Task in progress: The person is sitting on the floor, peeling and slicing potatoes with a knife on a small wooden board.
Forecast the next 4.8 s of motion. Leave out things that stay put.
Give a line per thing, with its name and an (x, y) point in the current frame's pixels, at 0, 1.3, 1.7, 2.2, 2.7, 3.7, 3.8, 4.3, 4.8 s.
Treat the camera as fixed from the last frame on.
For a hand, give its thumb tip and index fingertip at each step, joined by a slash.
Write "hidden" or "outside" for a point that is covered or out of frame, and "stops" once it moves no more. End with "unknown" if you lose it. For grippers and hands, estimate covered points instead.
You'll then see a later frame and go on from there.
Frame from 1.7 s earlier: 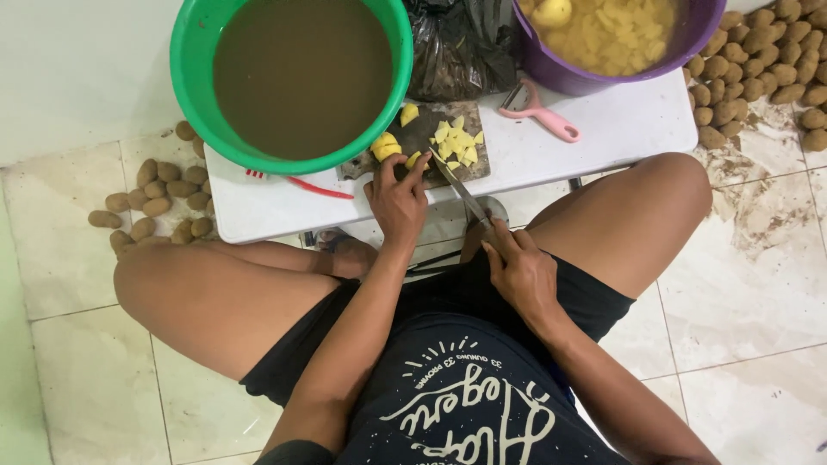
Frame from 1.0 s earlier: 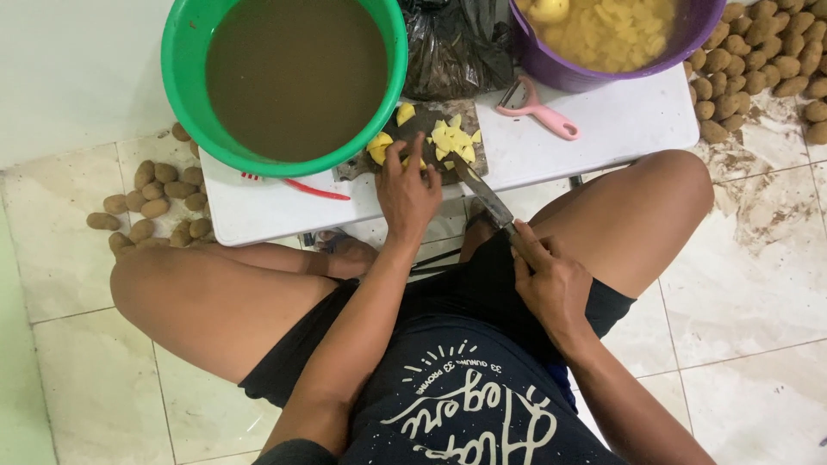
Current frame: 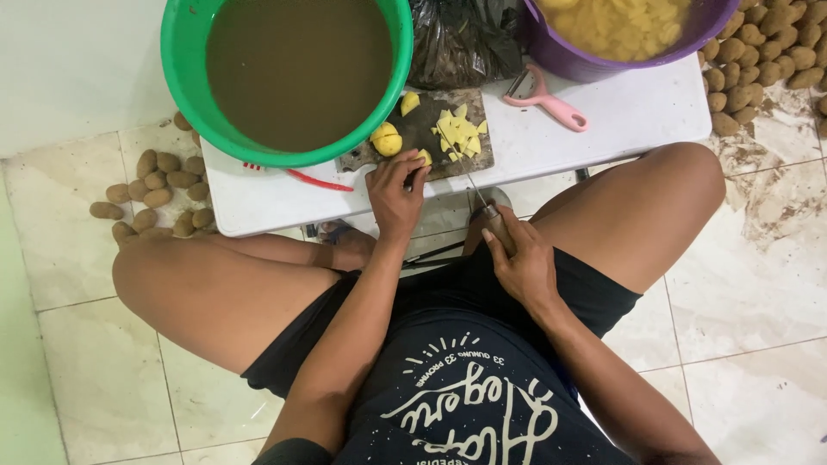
kitchen knife: (481, 195) (454, 194) (457, 194) (459, 194) (454, 188) (475, 198) (476, 198) (480, 203) (488, 186)
left hand: (430, 165)/(424, 162) (422, 161)/(417, 150) (422, 159)/(417, 151) (424, 161)/(419, 149) (424, 159)/(419, 142) (416, 166)/(427, 151) (426, 173)/(438, 161) (449, 153)/(445, 144) (423, 169)/(417, 151)
right hand: (486, 234)/(496, 205) (466, 228)/(475, 201) (473, 228)/(482, 203) (473, 229)/(480, 205) (464, 215)/(470, 191) (490, 231)/(484, 206) (490, 229)/(485, 206) (497, 235)/(489, 211) (496, 234)/(506, 201)

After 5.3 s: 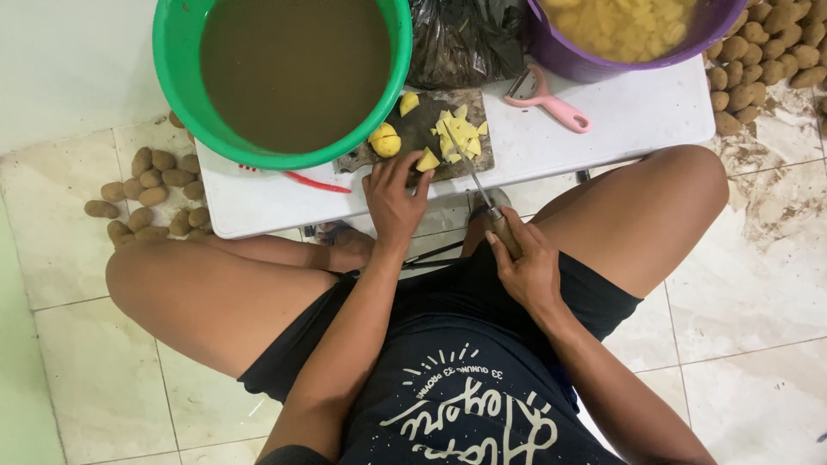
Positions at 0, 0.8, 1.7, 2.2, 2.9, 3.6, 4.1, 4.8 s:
kitchen knife: (482, 191) (456, 199) (455, 199) (456, 201) (457, 202) (451, 195) stops
left hand: (431, 171)/(423, 154) (422, 166)/(420, 152) (424, 167)/(419, 155) (425, 165)/(422, 154) (420, 167)/(422, 161) (422, 157)/(424, 152) (426, 160)/(424, 154) (419, 163)/(423, 157)
right hand: (490, 236)/(501, 205) (468, 239)/(476, 208) (463, 238)/(470, 207) (464, 237)/(470, 207) (464, 240)/(472, 211) (456, 226)/(464, 199) (464, 233)/(473, 206) (461, 230)/(467, 202)

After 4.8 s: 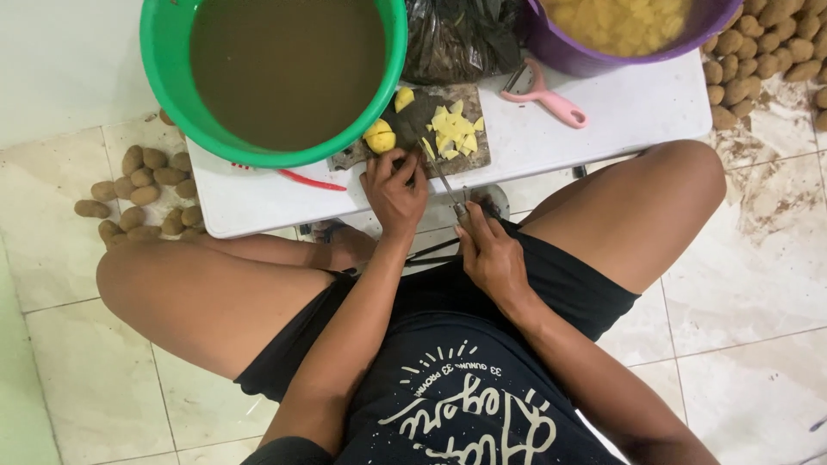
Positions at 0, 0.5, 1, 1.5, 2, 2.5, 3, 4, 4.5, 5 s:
kitchen knife: (451, 194) (457, 194) (452, 198) (451, 199) (451, 195) (447, 186) (443, 174) (483, 174) (457, 191) (454, 187)
right hand: (458, 228)/(463, 200) (464, 226)/(472, 197) (458, 231)/(465, 200) (458, 232)/(465, 203) (456, 231)/(465, 203) (456, 222)/(463, 194) (452, 207)/(459, 179) (491, 208)/(503, 184) (465, 226)/(473, 195) (462, 221)/(467, 193)

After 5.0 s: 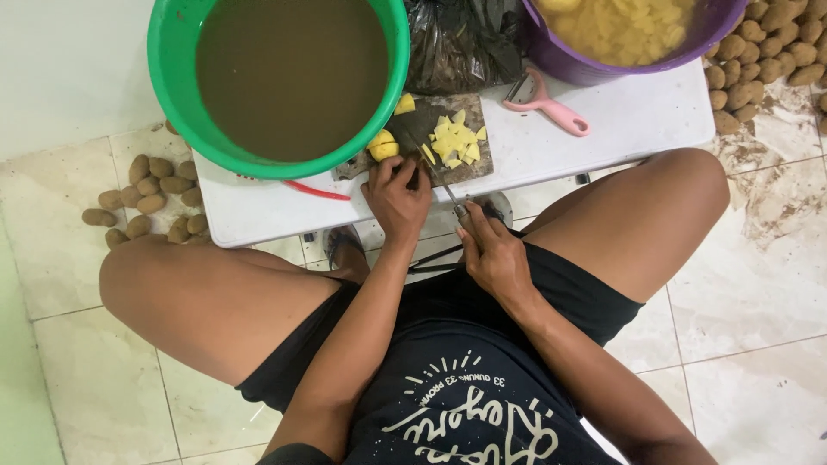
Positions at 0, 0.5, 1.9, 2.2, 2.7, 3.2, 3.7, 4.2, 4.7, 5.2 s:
kitchen knife: (451, 196) (446, 184) (450, 206) (447, 201) (445, 194) (440, 179) (448, 195) (460, 213) (454, 207) (451, 206)
right hand: (460, 230)/(465, 203) (456, 216)/(459, 190) (460, 239)/(466, 210) (457, 236)/(462, 208) (454, 229)/(459, 201) (449, 213)/(454, 185) (457, 227)/(464, 198) (471, 251)/(480, 220) (464, 244)/(469, 215) (463, 241)/(467, 212)

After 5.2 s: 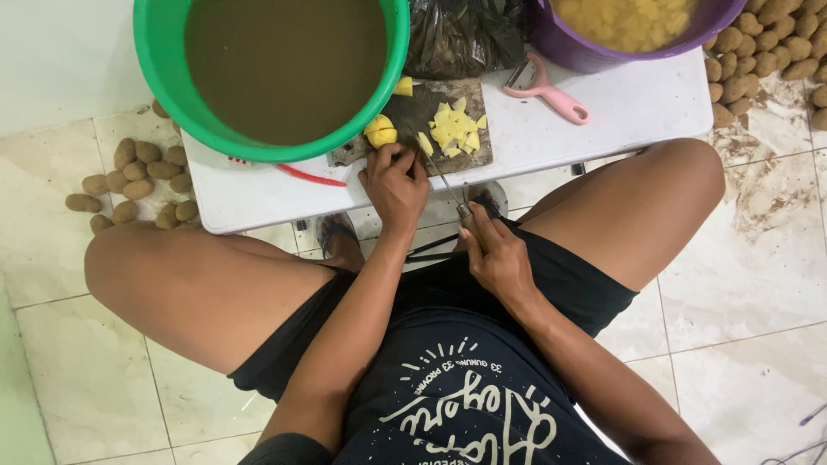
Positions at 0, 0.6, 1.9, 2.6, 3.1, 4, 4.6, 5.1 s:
kitchen knife: (452, 194) (450, 190) (477, 177) (508, 199) (460, 196) (459, 191) (448, 194) (446, 189)
left hand: (416, 159)/(418, 154) (414, 159)/(418, 153) (426, 155)/(421, 139) (464, 158)/(455, 138) (423, 161)/(419, 149) (419, 157)/(418, 145) (412, 159)/(414, 152) (413, 157)/(414, 151)
right hand: (464, 229)/(468, 200) (459, 228)/(465, 199) (482, 214)/(494, 186) (523, 239)/(524, 210) (471, 231)/(478, 199) (469, 231)/(478, 199) (458, 233)/(462, 203) (457, 225)/(463, 197)

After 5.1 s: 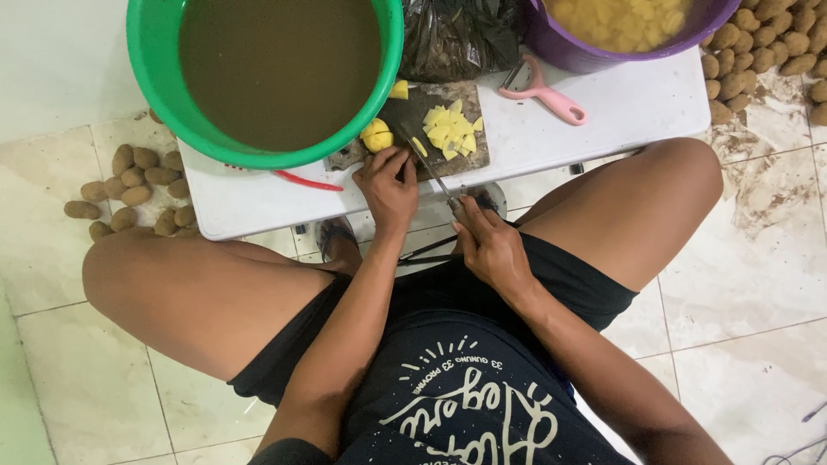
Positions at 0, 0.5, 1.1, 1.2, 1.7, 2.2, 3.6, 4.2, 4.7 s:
kitchen knife: (443, 189) (437, 173) (453, 189) (452, 189) (451, 191) (451, 195) (446, 190) (438, 176) (447, 196)
right hand: (455, 224)/(460, 196) (447, 206)/(451, 177) (464, 227)/(472, 197) (463, 227)/(470, 198) (460, 227)/(470, 198) (462, 227)/(470, 195) (456, 224)/(460, 195) (448, 211)/(454, 182) (458, 228)/(464, 198)

